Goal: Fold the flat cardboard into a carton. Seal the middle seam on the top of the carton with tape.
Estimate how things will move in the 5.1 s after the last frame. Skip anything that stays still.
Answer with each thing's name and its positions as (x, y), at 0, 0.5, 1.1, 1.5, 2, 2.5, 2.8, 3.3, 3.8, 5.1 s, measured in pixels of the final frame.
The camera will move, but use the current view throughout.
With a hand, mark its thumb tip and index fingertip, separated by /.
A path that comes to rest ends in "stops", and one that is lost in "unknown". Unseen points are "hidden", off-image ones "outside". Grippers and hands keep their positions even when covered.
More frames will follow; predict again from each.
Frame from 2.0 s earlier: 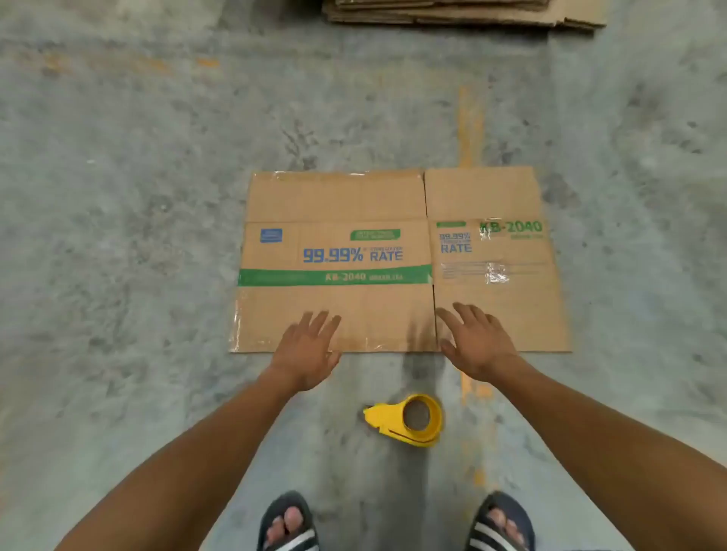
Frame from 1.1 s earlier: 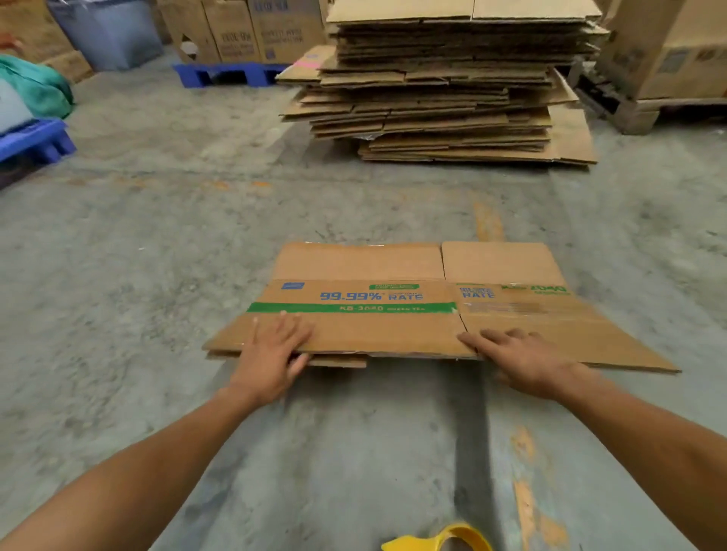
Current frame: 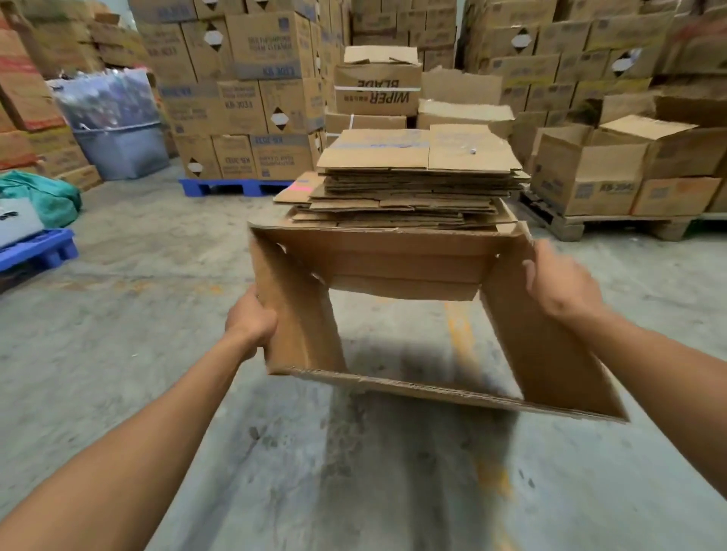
brown cardboard carton with green stripe: (426, 318) (435, 405) (428, 407) (415, 408) (419, 410) (423, 419) (409, 421) (416, 429) (415, 438) (427, 444)
left hand: (268, 314)/(272, 287) (262, 304)/(259, 315) (274, 325)/(252, 288) (276, 349)/(245, 294) (295, 370)/(260, 284) (332, 386)/(310, 323) (322, 431)/(324, 414) (321, 461)/(326, 445) (319, 424)/(327, 401) (327, 379)/(323, 357)
right hand: (527, 261)/(535, 259) (544, 302)/(546, 292) (523, 301)/(514, 264) (504, 291)/(511, 240) (504, 306)/(505, 268) (487, 308)/(491, 270) (413, 363)/(419, 337) (418, 275)/(422, 243) (428, 340)/(454, 381) (379, 465)/(360, 441)

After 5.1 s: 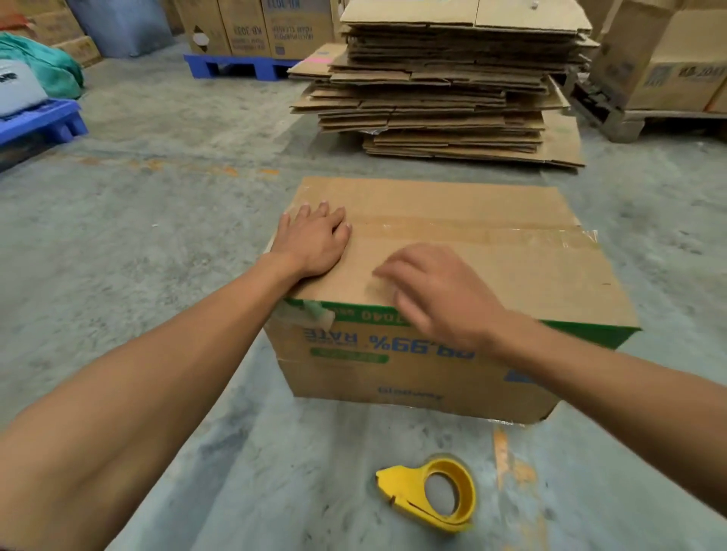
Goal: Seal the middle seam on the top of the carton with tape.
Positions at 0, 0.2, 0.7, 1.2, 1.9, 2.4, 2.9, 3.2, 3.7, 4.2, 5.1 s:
brown cardboard carton with green stripe: (443, 295) (441, 296) (441, 299) (442, 296) (430, 303) (430, 303) (430, 303) (430, 303) (430, 303) (430, 303) (417, 294)
yellow tape dispenser with clear tape: (432, 492) (432, 492) (417, 495) (417, 467) (477, 207) (525, 201) (520, 216) (484, 218) (378, 170) (364, 192) (359, 193)
left hand: (347, 224)/(342, 207) (349, 226)/(342, 208) (349, 229)/(341, 211) (349, 230)/(343, 212) (381, 129)/(398, 198) (444, 185)/(454, 202) (449, 205)/(451, 209) (404, 217)/(410, 212) (268, 183)/(270, 184) (269, 205)/(271, 211) (287, 221)/(288, 233)
right hand: (397, 288)/(379, 270) (389, 432)/(373, 422) (446, 539)/(390, 473) (400, 456)/(380, 450) (490, 147)/(439, 149) (551, 146)/(494, 143) (535, 161)/(482, 163) (478, 170)/(442, 168) (352, 150)/(338, 155) (340, 182)/(329, 183) (336, 191)/(329, 192)

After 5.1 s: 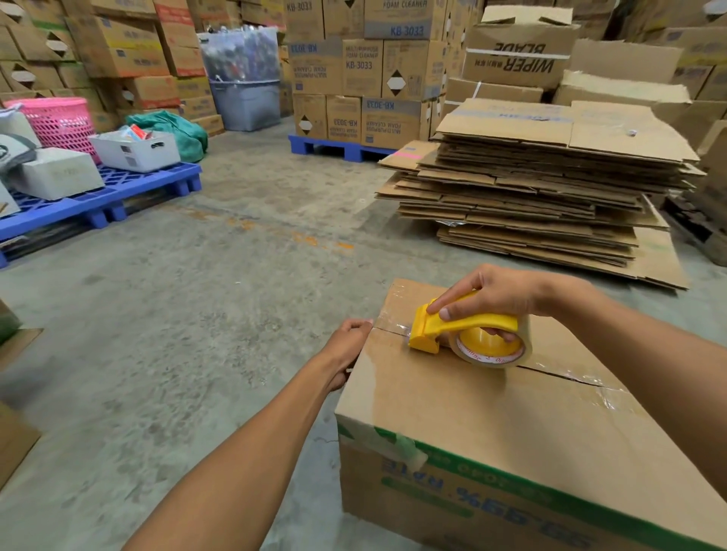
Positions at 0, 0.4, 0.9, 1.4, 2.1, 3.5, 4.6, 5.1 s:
brown cardboard carton with green stripe: (511, 437) (507, 433) (532, 446) (561, 466) (550, 460) (516, 436) (501, 414) (492, 409)
yellow tape dispenser with clear tape: (474, 332) (473, 332) (468, 337) (530, 362) (668, 402) outside outside outside
left hand: (375, 323)/(373, 333) (389, 325)/(375, 297) (409, 353)/(405, 313) (435, 365)/(423, 321) (487, 374)/(487, 329) outside outside outside
right hand: (442, 316)/(431, 312) (440, 316)/(428, 313) (435, 323)/(423, 320) (505, 343)/(480, 335) (627, 384)/(593, 369) outside outside outside

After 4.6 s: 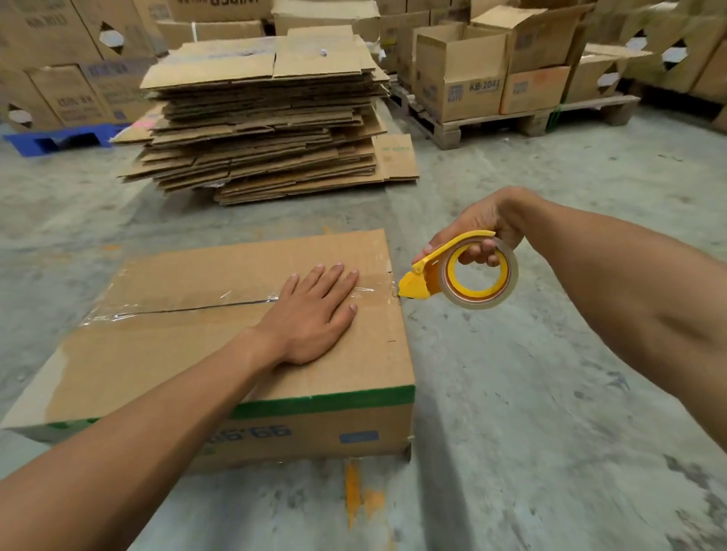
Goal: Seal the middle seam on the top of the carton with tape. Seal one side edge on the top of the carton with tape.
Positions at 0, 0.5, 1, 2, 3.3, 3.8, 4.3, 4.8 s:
brown cardboard carton with green stripe: (244, 347) (236, 346) (257, 343) (297, 343) stops
yellow tape dispenser with clear tape: (466, 270) (570, 345) (501, 289) (391, 244) (400, 296) (435, 313) (379, 278) (368, 285)
left hand: (353, 304)/(356, 269) (388, 299)/(402, 274) (420, 298)/(419, 305) (329, 191)/(344, 231) (342, 282)/(338, 271) (389, 219)/(391, 225) (380, 204)/(378, 208) (383, 215)/(379, 219)
right hand: (427, 255)/(428, 268) (523, 349)/(537, 349) (465, 254)/(468, 253) (394, 178)/(372, 179) (387, 250)/(369, 243) (415, 257)/(409, 246) (362, 231)/(366, 220) (354, 234)/(357, 225)

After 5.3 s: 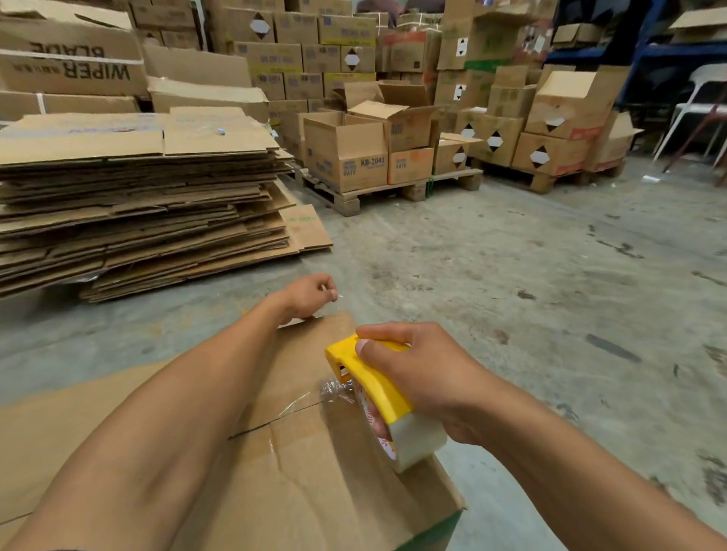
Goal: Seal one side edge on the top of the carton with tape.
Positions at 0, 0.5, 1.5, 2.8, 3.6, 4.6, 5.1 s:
brown cardboard carton with green stripe: (250, 460) (250, 460) (250, 460) (224, 481) (194, 507) (192, 512) (251, 494)
yellow tape dispenser with clear tape: (384, 400) (379, 402) (391, 410) outside outside outside outside
left hand: (334, 291)/(335, 297) (335, 294)/(334, 298) (336, 271)/(359, 297) (365, 348)/(377, 320) (400, 462)/(431, 424) (463, 546)/(461, 447) outside
right hand: (353, 339)/(350, 326) (345, 345)/(340, 328) (357, 348)/(352, 334) outside/(439, 501) outside outside outside

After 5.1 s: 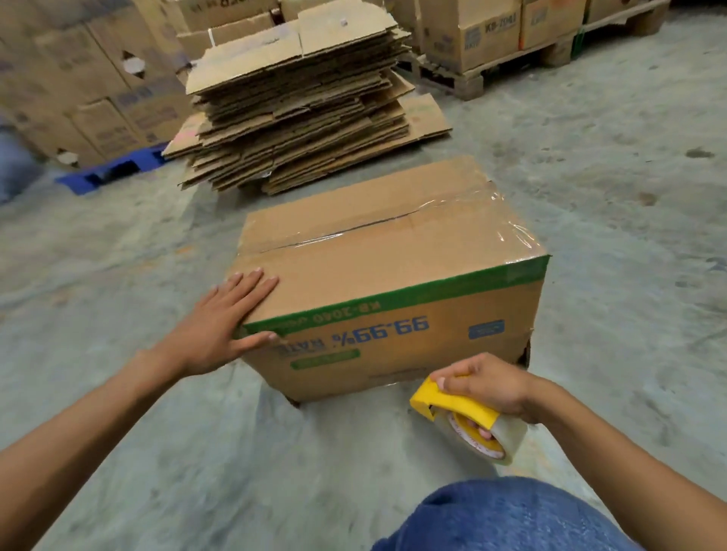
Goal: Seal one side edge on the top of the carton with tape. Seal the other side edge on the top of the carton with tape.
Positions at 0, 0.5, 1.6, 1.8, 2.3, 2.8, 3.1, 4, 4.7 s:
brown cardboard carton with green stripe: (392, 278) (444, 261) (526, 235) stops
yellow tape dispenser with clear tape: (471, 418) (471, 405) (614, 258) (635, 259) (643, 258) (616, 251) (575, 253) (432, 214) (435, 210)
left hand: (275, 335)/(274, 274) (331, 306)/(322, 256) (527, 184)/(528, 239) (555, 220)/(562, 231) (561, 213)/(558, 233) (524, 229)/(516, 231) (483, 214)/(488, 214) (382, 158)/(383, 164) (388, 185)/(393, 185)
right hand: (439, 381)/(429, 379) (434, 374)/(426, 370) (677, 189)/(583, 180) (696, 192)/(604, 181) (704, 193)/(607, 184) (650, 192)/(579, 183) (586, 209)/(549, 191) (405, 172)/(404, 167) (409, 169)/(405, 165)

